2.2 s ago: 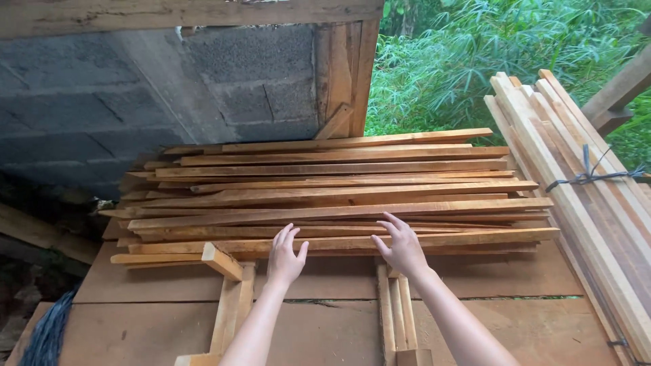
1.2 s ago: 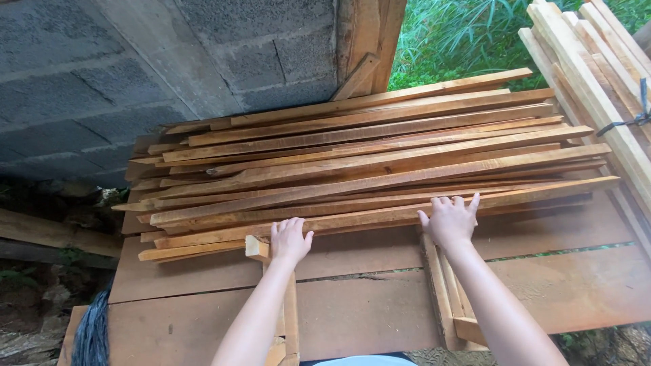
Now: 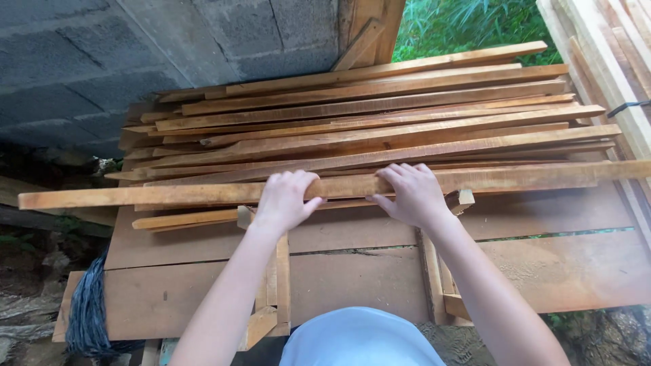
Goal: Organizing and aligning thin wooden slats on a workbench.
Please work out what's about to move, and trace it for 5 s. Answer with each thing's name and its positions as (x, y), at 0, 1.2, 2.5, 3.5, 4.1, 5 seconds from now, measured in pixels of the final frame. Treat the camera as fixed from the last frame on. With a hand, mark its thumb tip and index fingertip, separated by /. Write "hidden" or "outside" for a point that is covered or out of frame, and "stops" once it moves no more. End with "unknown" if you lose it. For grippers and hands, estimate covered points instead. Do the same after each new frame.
light orange wooden slat: (346, 187) (351, 238) (352, 293) (359, 296) (350, 296) (353, 298)
left hand: (318, 203)/(315, 181) (328, 248)/(331, 232) (330, 301)/(328, 286) (342, 300)/(330, 293) (336, 301)/(326, 291) (329, 308)/(326, 297)
right hand: (375, 198)/(378, 175) (364, 247)/(363, 230) (373, 298)/(377, 279) (376, 299)/(394, 293) (372, 300)/(391, 295) (384, 304)/(392, 292)

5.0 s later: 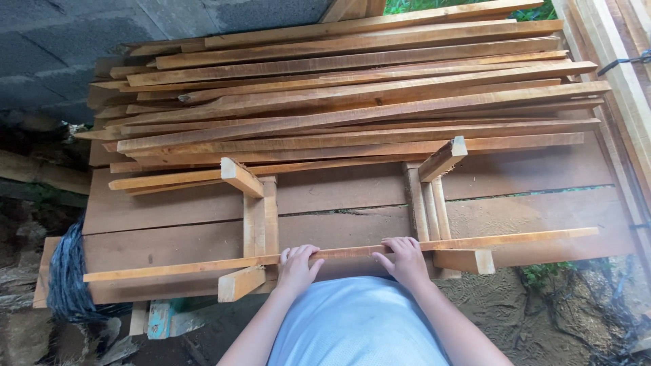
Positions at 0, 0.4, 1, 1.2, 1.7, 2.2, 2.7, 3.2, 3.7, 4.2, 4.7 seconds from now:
brown wooden slat: (361, 115) (361, 115) (361, 115) (361, 115) (361, 115) (361, 115) (361, 115) (361, 115) (361, 115) (349, 110) (347, 95)
left hand: (321, 261)/(318, 252) (325, 244)/(316, 260) (325, 244)/(315, 254) (324, 246)/(315, 252) (325, 253)/(317, 244) (326, 253)/(318, 247) (325, 257)/(316, 249) (324, 256)/(316, 248) (323, 184)/(314, 172) (309, 129)/(301, 112) (296, 113)/(281, 88)
right hand: (376, 256)/(383, 245) (368, 243)/(387, 256) (371, 244)/(387, 250) (371, 246)/(388, 245) (369, 251)/(384, 241) (369, 250)/(384, 246) (366, 254)/(382, 249) (364, 252)/(383, 244) (361, 177)/(373, 160) (369, 119)/(378, 93) (366, 106)/(368, 79)

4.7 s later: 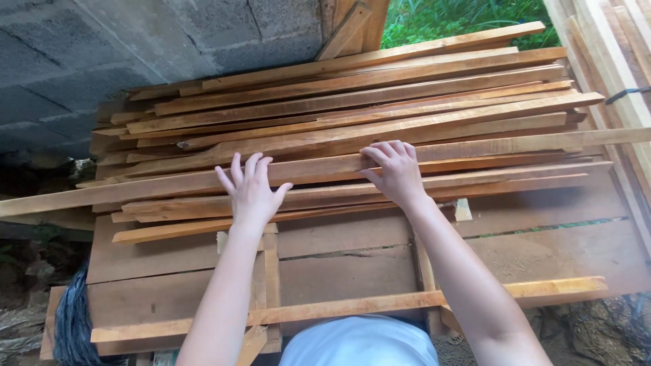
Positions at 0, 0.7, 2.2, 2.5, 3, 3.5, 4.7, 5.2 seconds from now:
brown wooden slat: (341, 165) (357, 261) (353, 297) (352, 304) stops
left hand: (287, 186)/(270, 161) (336, 279)/(333, 258) (338, 309)/(329, 290) (341, 320)/(330, 299) (344, 322)/(332, 299) (340, 316)/(328, 293) (338, 327)/(331, 293) (342, 324)/(326, 304)
right hand: (361, 175)/(362, 151) (385, 275)/(383, 253) (360, 305)/(369, 287) (363, 315)/(369, 296) (364, 310)/(370, 295) (353, 302)/(357, 294) (361, 329)/(362, 294) (351, 314)/(367, 299)

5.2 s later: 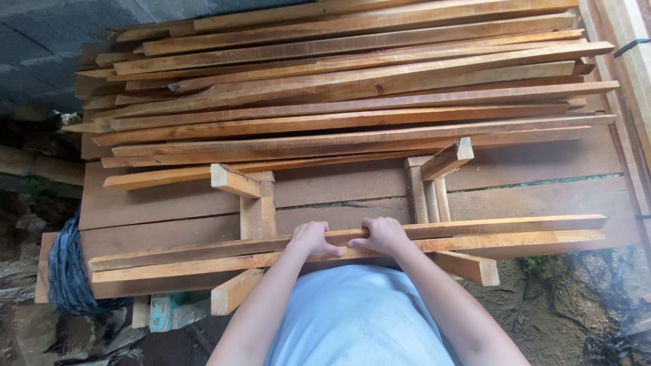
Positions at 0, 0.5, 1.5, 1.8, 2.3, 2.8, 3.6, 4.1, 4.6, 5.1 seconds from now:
tan tapered wooden slat: (356, 137) (356, 137) (356, 137) (356, 137) (356, 137) (349, 134) (339, 120) (354, 187) (346, 190) (346, 194)
left hand: (341, 256)/(325, 239) (331, 266)/(328, 228) (338, 244)/(325, 234) (339, 248)/(324, 230) (333, 229)/(323, 232) (318, 153)/(309, 133) (300, 137)/(299, 112) (333, 204)/(331, 183) (329, 202)/(328, 185) (330, 206)/(327, 188)
right hand: (349, 246)/(366, 234) (351, 250)/(361, 228) (355, 240)/(367, 228) (357, 240)/(366, 228) (356, 225)/(362, 226) (365, 140)/(373, 123) (371, 132)/(371, 106) (377, 199)/(376, 177) (362, 200)/(362, 182) (356, 200)/(360, 186)

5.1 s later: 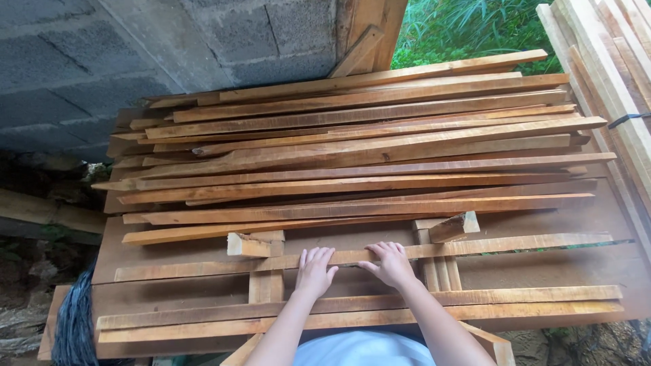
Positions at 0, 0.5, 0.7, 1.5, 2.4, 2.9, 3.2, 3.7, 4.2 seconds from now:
tan tapered wooden slat: (353, 257) (358, 278) stops
left hand: (336, 269)/(334, 251) (352, 317)/(333, 269) (354, 322)/(333, 274) (347, 324)/(337, 278) (349, 318)/(335, 278) (345, 320)/(336, 279) stops
right hand: (363, 265)/(367, 251) (366, 280)/(372, 268) (365, 289)/(373, 273) (364, 291)/(374, 277) (359, 282)/(372, 277) (354, 286)/(361, 277) (347, 290)/(364, 279) stops

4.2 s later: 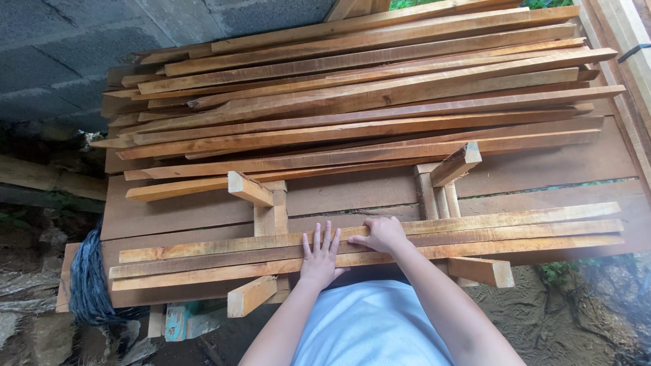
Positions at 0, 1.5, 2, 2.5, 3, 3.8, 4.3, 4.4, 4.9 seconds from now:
light orange wooden slat: (364, 258) (364, 258) (364, 258) (364, 258) (364, 258) (364, 258) (364, 256) (364, 257) (358, 210)
left hand: (347, 268)/(338, 231) (339, 267)/(338, 225) (338, 264)/(338, 227) (348, 272)/(339, 225) (345, 274)/(336, 230) (335, 268)/(342, 227) (341, 267)/(346, 254) (341, 267)/(345, 256) (338, 217)/(337, 212)
right hand: (348, 239)/(365, 230) (354, 242)/(366, 229) (349, 238)/(356, 224) (343, 239)/(359, 230) (345, 244)/(362, 232) (368, 268)/(358, 226) (383, 262)/(380, 250) (384, 261)/(383, 250) (370, 220)/(376, 210)

